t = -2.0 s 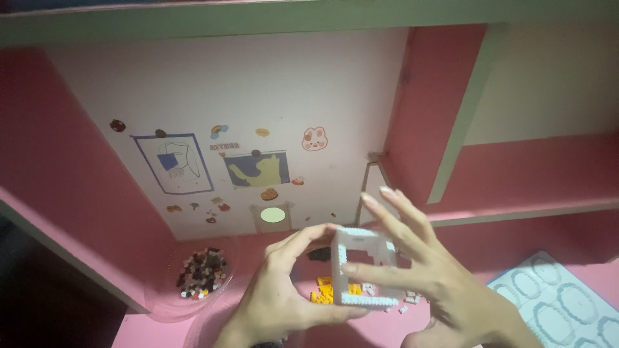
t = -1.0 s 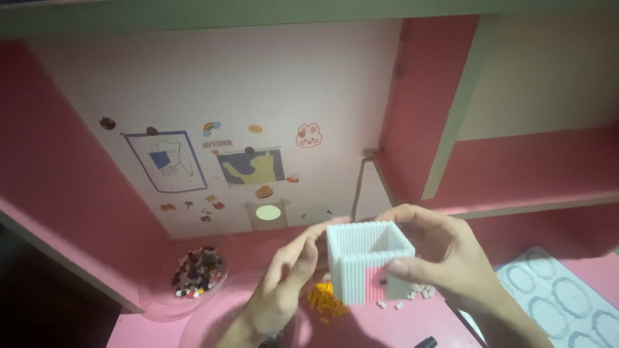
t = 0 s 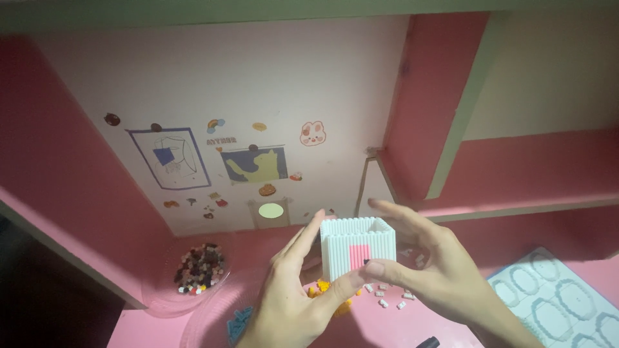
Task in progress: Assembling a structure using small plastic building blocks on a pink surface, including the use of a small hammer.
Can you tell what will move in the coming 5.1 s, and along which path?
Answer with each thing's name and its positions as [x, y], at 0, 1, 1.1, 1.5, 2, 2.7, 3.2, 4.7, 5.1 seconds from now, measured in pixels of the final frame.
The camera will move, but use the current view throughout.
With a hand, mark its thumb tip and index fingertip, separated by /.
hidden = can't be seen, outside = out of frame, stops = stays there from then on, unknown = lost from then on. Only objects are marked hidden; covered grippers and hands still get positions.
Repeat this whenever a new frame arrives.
white hollow block structure: [359, 250] outside outside outside outside [398, 322] [411, 319] stops
clear plastic bowl with blue blocks: [232, 319] [232, 319] [232, 319] [232, 319] [232, 319] [232, 319] outside outside outside
bunch of gray blocks: hidden [261, 346] [261, 346] [261, 346] [261, 346] [261, 346] outside outside outside
left hand: [365, 275]/[324, 211] outside outside outside/[331, 347] outside/[338, 342] outside outside outside outside
right hand: [364, 267]/[367, 203] outside outside outside/[380, 335] outside/[340, 337] outside/[390, 305] outside outside outside

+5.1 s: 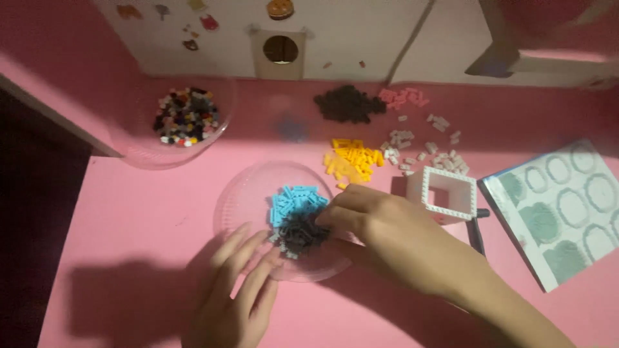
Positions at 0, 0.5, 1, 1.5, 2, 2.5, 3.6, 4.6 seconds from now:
clear plastic bowl with blue blocks: [288, 222] [285, 219] [302, 215] [305, 222] [302, 218] [299, 215] [244, 219] [266, 213]
bunch of gray blocks: [300, 235] [285, 241] [287, 241] [290, 241] [311, 220] [312, 224] [282, 215] hidden
left hand: [275, 265]/[274, 252] [261, 268]/[270, 250] [247, 276]/[269, 253] [250, 280]/[267, 273] [251, 281]/[265, 271] [245, 268]/[258, 269] [234, 271]/[230, 272] [187, 218]/[185, 193]
right hand: [330, 240]/[321, 226] [272, 269]/[282, 236] [265, 297]/[280, 249] [302, 315]/[303, 228] [276, 334]/[276, 246] [266, 306]/[299, 272] [334, 215]/[351, 225] [246, 262]/[260, 241]

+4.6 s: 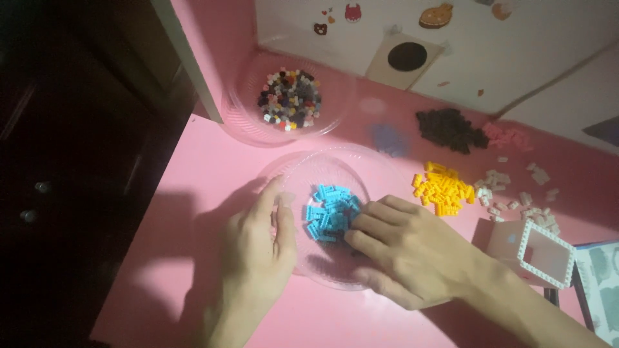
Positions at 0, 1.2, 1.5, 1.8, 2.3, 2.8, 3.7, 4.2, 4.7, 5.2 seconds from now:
clear plastic bowl with blue blocks: [346, 217] [321, 236] [301, 227] [300, 219] [320, 224] [323, 223] [331, 232] [327, 234] [318, 233] [317, 231]
bunch of gray blocks: hidden [492, 274] [470, 255] [468, 254] [459, 260] [450, 265] stops
left hand: [282, 204]/[284, 178] [268, 211]/[273, 210] [251, 206]/[257, 203] [247, 215]/[245, 190] [257, 214]/[257, 202] [263, 214]/[261, 196] [271, 221]/[270, 203] [268, 219]/[271, 214] [272, 215]/[250, 193] [316, 279]/[301, 235]
right hand: [354, 274]/[354, 250] [349, 287]/[364, 286] [427, 272]/[450, 294] [421, 253]/[460, 285] [415, 284]/[417, 263] [318, 341]/[318, 240] [324, 253]/[331, 253] [312, 254]/[314, 247] [332, 252]/[344, 246] [430, 289]/[433, 246]

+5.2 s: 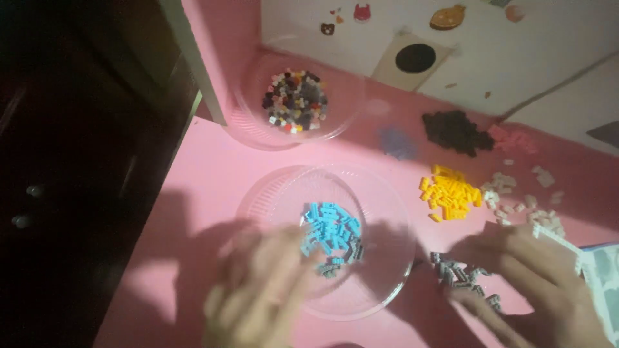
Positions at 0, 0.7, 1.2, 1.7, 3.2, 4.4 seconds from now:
clear plastic bowl with blue blocks: [334, 242] [339, 239] [340, 242] [338, 242] [339, 237] [347, 238]
left hand: [333, 291]/[317, 245] [354, 314]/[285, 201] [349, 303]/[283, 199] [341, 306]/[285, 201] [282, 260]/[281, 199] [386, 318]/[299, 221]
right hand: [445, 299]/[448, 255] outside/[342, 257] [343, 343]/[322, 263] [313, 333]/[326, 271] [282, 314]/[298, 290] [368, 261]/[369, 254]

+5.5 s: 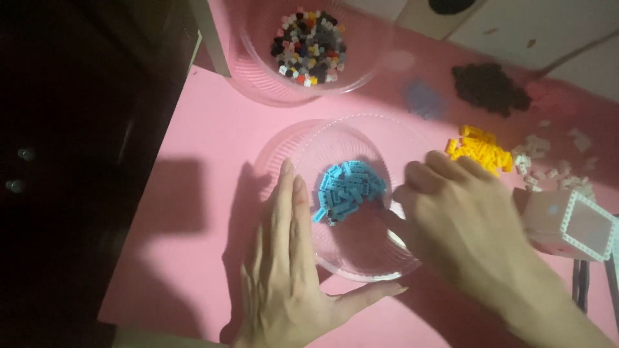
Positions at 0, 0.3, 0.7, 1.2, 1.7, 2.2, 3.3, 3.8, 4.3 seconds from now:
clear plastic bowl with blue blocks: [366, 197] [367, 194] [366, 190] [366, 187] [363, 191] [364, 191] [313, 183] stops
bunch of gray blocks: [487, 254] [487, 254] [487, 254] [487, 254] [487, 254] hidden [492, 243] [474, 246] [402, 220]
left hand: [407, 278]/[296, 182] [401, 277]/[294, 183] [392, 266]/[293, 190] [394, 268]/[293, 188] [388, 261]/[292, 188] [388, 258]/[290, 190] unknown
right hand: [384, 204]/[419, 213] [458, 205]/[466, 194] [449, 172]/[444, 165] [456, 201]/[451, 191] [330, 222]/[328, 207] [327, 220]/[332, 208] [493, 325]/[542, 252] [460, 295]/[491, 222] [393, 245]/[405, 188]

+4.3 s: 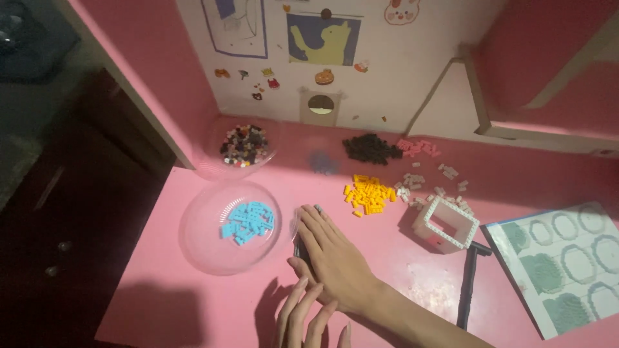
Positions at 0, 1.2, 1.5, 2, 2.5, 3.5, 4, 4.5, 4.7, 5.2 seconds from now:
white hollow block structure: [446, 225] [446, 225] [446, 225] [446, 226] [442, 243] [436, 269] stops
bunch of gray blocks: [303, 244] [314, 239] stops
small gray block: hidden hidden hidden hidden [422, 298] [428, 259] [426, 264] stops
left hand: [343, 320]/[337, 305] [339, 269]/[339, 264] [324, 271]/[332, 272] [389, 285]/[394, 269] [426, 260]/[429, 197] [419, 283]/[421, 235] [421, 282]/[421, 233] [418, 282]/[420, 234] [419, 283]/[419, 233] [414, 279]/[418, 237]
right hand: [290, 259]/[295, 220] [351, 271]/[350, 264] [368, 284]/[374, 274] [466, 242]/[459, 211] [411, 305]/[420, 285] [435, 271]/[427, 253] [434, 272]/[433, 264] [437, 276]/[434, 261] [436, 279]/[429, 256] [435, 275]/[428, 260]

